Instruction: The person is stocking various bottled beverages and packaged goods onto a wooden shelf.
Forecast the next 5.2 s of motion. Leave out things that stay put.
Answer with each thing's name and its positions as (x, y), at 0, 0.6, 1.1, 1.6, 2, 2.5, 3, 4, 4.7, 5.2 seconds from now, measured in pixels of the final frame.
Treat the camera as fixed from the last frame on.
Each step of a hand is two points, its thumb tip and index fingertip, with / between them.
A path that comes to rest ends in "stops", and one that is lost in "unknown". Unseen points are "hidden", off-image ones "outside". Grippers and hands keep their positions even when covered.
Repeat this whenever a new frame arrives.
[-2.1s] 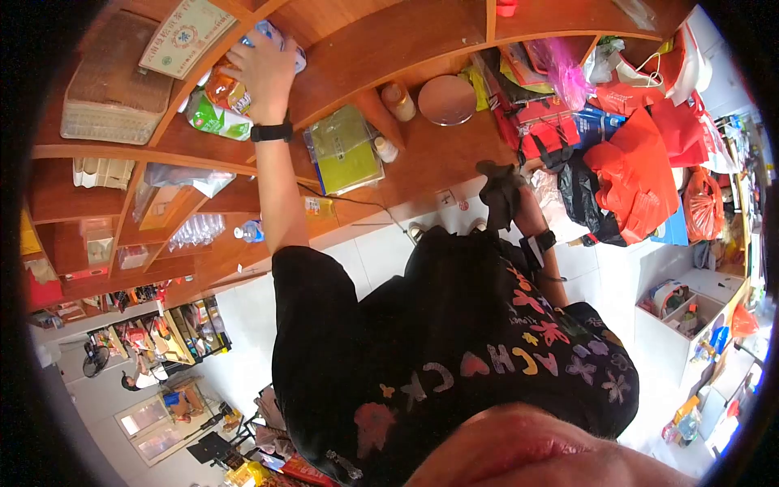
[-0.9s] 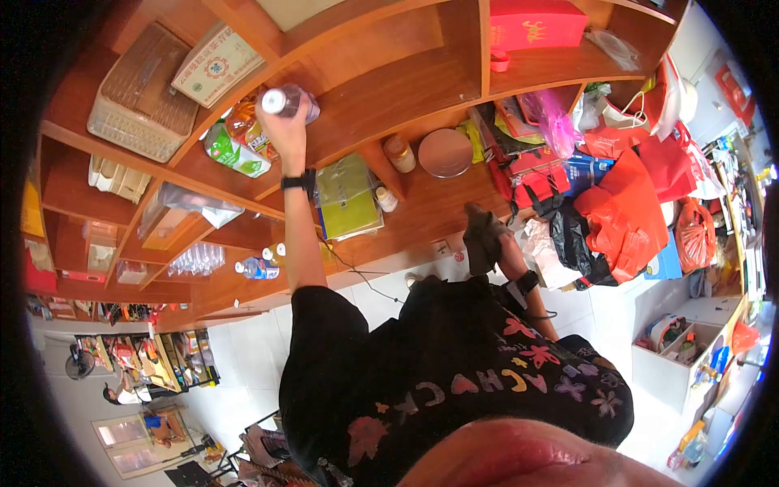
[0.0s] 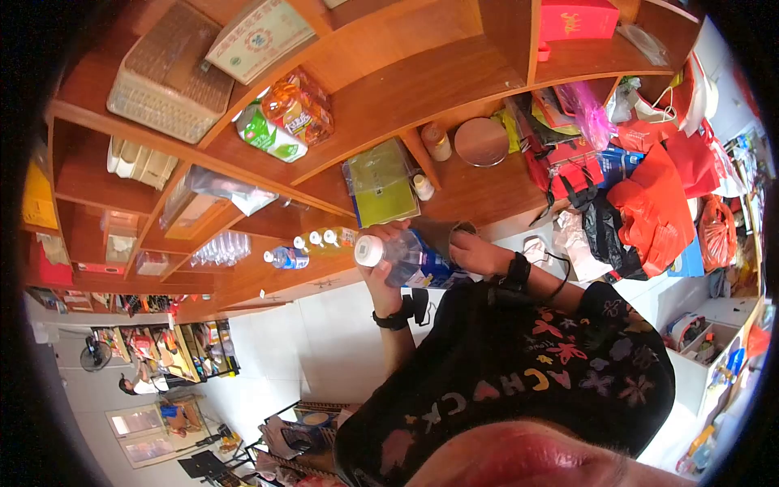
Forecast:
clear water bottle with blue label: (411, 261) (348, 299) (323, 339) (330, 356) (341, 325) (333, 341) (376, 321) (391, 271) (314, 284) (300, 276)
dark gray cleaning cloth: (448, 237) (412, 276) (403, 317) (427, 323) (398, 285) (343, 319) (407, 291) (413, 250) (502, 243) (487, 249)
left hand: (388, 260)/(384, 235) (336, 299)/(332, 279) (334, 333)/(319, 319) (350, 355)/(339, 328) (302, 338)/(308, 321) (315, 347)/(325, 328) (329, 345)/(337, 319) (399, 271)/(385, 262) (308, 272)/(296, 273) (283, 266)/(279, 275)
right hand: (444, 248)/(434, 242) (407, 275)/(391, 276) (390, 299)/(382, 307) (404, 300)/(402, 307) (393, 299)/(393, 290) (349, 351)/(341, 337) (405, 293)/(403, 292) (427, 265)/(420, 264) (511, 242)/(509, 231) (511, 249)/(506, 238)

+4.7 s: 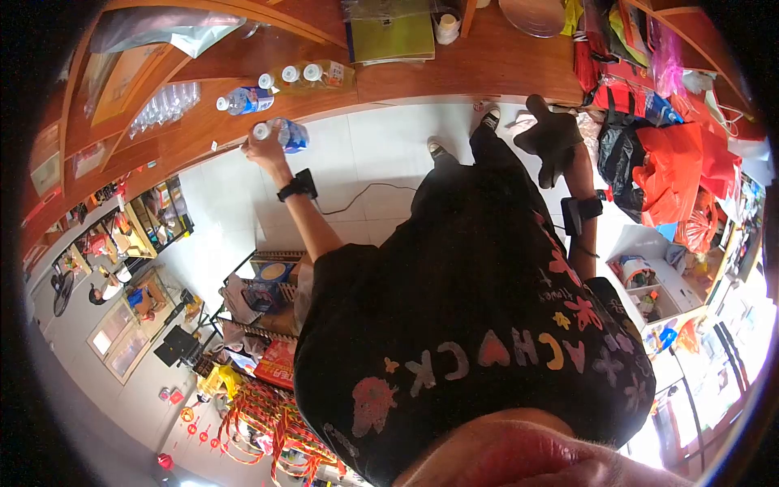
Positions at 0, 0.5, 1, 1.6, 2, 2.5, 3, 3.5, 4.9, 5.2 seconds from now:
clear water bottle with blue label: (284, 135) (261, 123) (255, 120) (254, 117) (249, 115) stops
dark gray cleaning cloth: (548, 138) (517, 129) (507, 131) (513, 138) (511, 138) (508, 140) (497, 137) (517, 136) (530, 133) (530, 132)
left hand: (278, 122)/(261, 124) (241, 114)/(236, 125) (243, 111)/(231, 120) (260, 111)/(241, 122) (258, 106)/(237, 122) (263, 110)/(242, 124) (358, 118)/(355, 110) unknown
right hand: (561, 142)/(559, 128) (547, 142)/(544, 127) (537, 139)/(532, 127) (538, 147)/(533, 132) (537, 145)/(533, 131) (535, 146)/(530, 134) (520, 129)/(505, 122) (542, 132)/(527, 123) (550, 129)/(536, 125) (549, 128)/(537, 122)

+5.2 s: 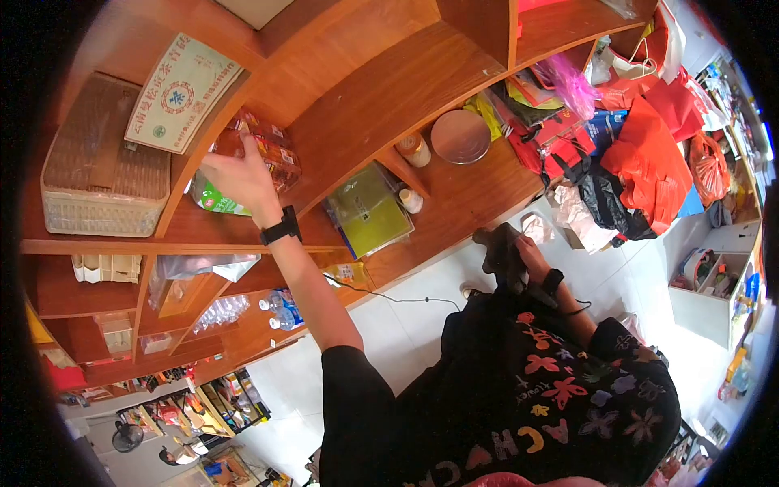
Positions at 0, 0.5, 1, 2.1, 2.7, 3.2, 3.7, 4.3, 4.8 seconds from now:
iced tea bottle with red label: (259, 161) (258, 174) (290, 254) (413, 362) (381, 340) (395, 332) (396, 310) (405, 311) (390, 294)
dark gray cleaning cloth: (502, 252) (497, 242) (386, 224) (440, 312) (429, 346) (448, 317) (441, 307) (451, 308) (442, 289)
left hand: (247, 131)/(207, 142) (232, 165)/(220, 170) (272, 266)/(264, 273) (355, 407)/(351, 382) (360, 363)/(346, 353) (375, 348)/(362, 342) (351, 335)/(358, 317) (374, 321)/(364, 319) (387, 297)/(374, 298)
right hand: (514, 238)/(503, 239) (511, 234)/(502, 236) (408, 274)/(385, 254) (430, 320)/(419, 325) (419, 315)/(403, 327) (437, 298)/(433, 301) (431, 290)/(426, 288) (441, 281)/(429, 285) (435, 280)/(425, 281)

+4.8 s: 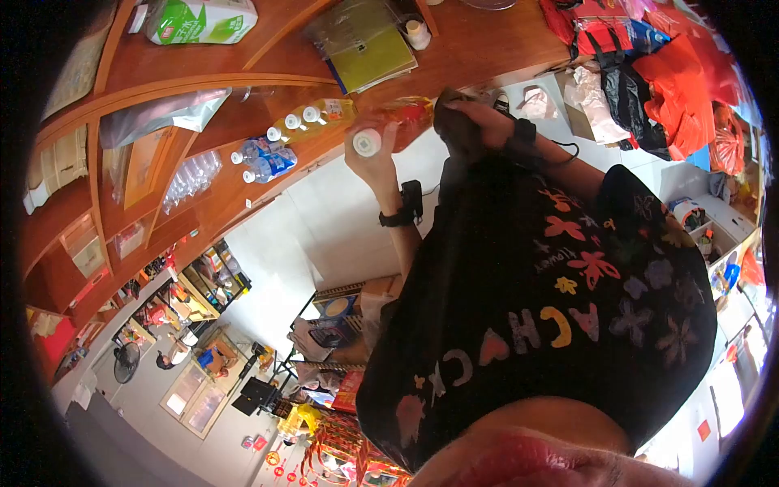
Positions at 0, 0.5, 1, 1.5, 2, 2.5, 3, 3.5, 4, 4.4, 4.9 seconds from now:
iced tea bottle with red label: (396, 123) (364, 101) (366, 98) (368, 99) (363, 103) stops
iced tea bottle with red label: outside outside outside outside outside outside outside outside (458, 81) (496, 104) (488, 100)
dark gray cleaning cloth: (458, 125) (527, 79) (521, 79) (512, 81) (515, 80) (553, 88) (526, 80) (478, 28) (482, 44) (545, 108) (549, 129)
left hand: (395, 123)/(378, 123) (357, 86)/(346, 91) (359, 86)/(344, 88) (355, 86)/(338, 85) outside unknown
right hand: (452, 113)/(437, 114) (539, 77)/(532, 61) (537, 61)/(519, 61) (530, 62)/(505, 62) (529, 57)/(501, 54) (568, 70)/(550, 64) (535, 58)/(515, 54) (495, 25)/(479, 13) (479, 32)/(456, 34) (529, 89)/(501, 94) (549, 132)/(531, 127)

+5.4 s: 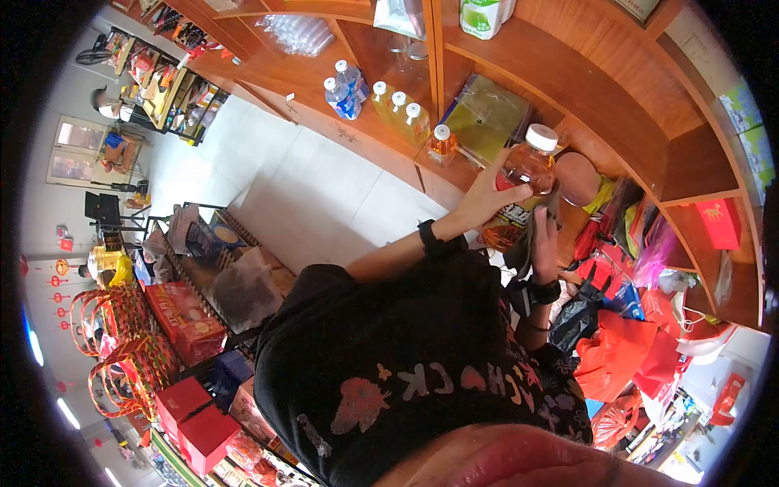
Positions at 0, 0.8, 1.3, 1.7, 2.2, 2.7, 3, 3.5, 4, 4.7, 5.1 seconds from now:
iced tea bottle with red label: (519, 190) (493, 182) (480, 171) (471, 168) (472, 176) (487, 191) (474, 172) (477, 160) (474, 155) (484, 158) (484, 158)
dark gray cleaning cloth: (531, 237) (520, 255) (503, 208) (480, 246) (475, 238) (519, 238) (540, 252) (549, 242) (546, 231) (550, 250) (550, 251)
left hand: (529, 188)/(518, 147) (470, 146)/(503, 147) (478, 171)/(478, 149) (442, 136)/(479, 143) (482, 188)/(470, 151) (492, 208)/(488, 175) (484, 182)/(468, 153) (481, 168)/(470, 146) (476, 159)/(476, 143) (485, 145)/(486, 129) (513, 12)/outside
right hand: (529, 208)/(534, 194) (526, 240)/(505, 227) (477, 212)/(494, 186) (501, 196)/(483, 185) (490, 208)/(477, 203) (529, 239)/(532, 224) (539, 254)/(551, 246) (565, 243)/(560, 236) (554, 233)/(556, 227) (565, 251)/(564, 243) (567, 254)/(565, 246)

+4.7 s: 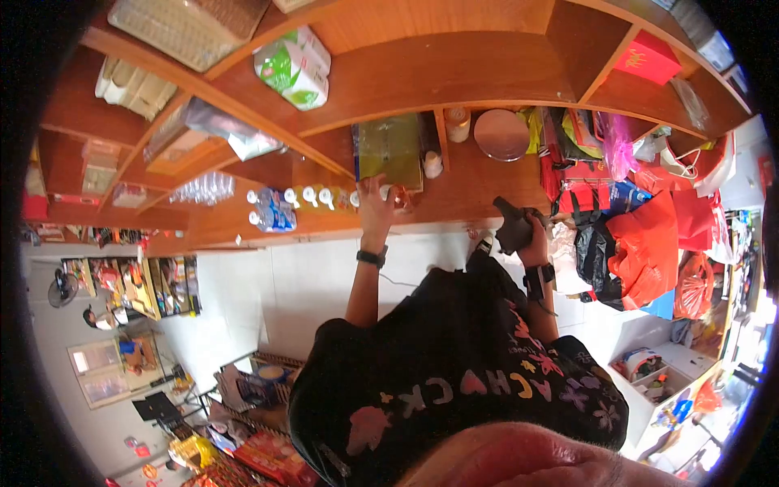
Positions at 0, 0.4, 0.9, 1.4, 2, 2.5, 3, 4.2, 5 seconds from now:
green and white coconut water bottle: (288, 75) (288, 75) (291, 62) (323, 104) (363, 195) (361, 230) (398, 212) (420, 251) (440, 224)
dark gray cleaning cloth: (514, 226) (514, 228) (519, 231) (517, 218) (409, 195) (434, 273) (448, 252) (464, 269) (468, 259)
left hand: (392, 189)/(383, 175) (303, 81)/(261, 73) (318, 60)/(266, 51) (349, 110)/(297, 90) (362, 203)/(352, 166) (307, 216)/(355, 174) (390, 224)/(381, 192) (409, 239)/(413, 212) (459, 238)/(433, 200)
right hand: (527, 217)/(522, 210) (530, 218)/(524, 212) (537, 221)/(531, 216) (542, 215)/(527, 199) (390, 258)/(387, 219) (420, 262)/(408, 265) (423, 275)/(422, 247) (443, 238)/(426, 241) (462, 262)/(468, 226)

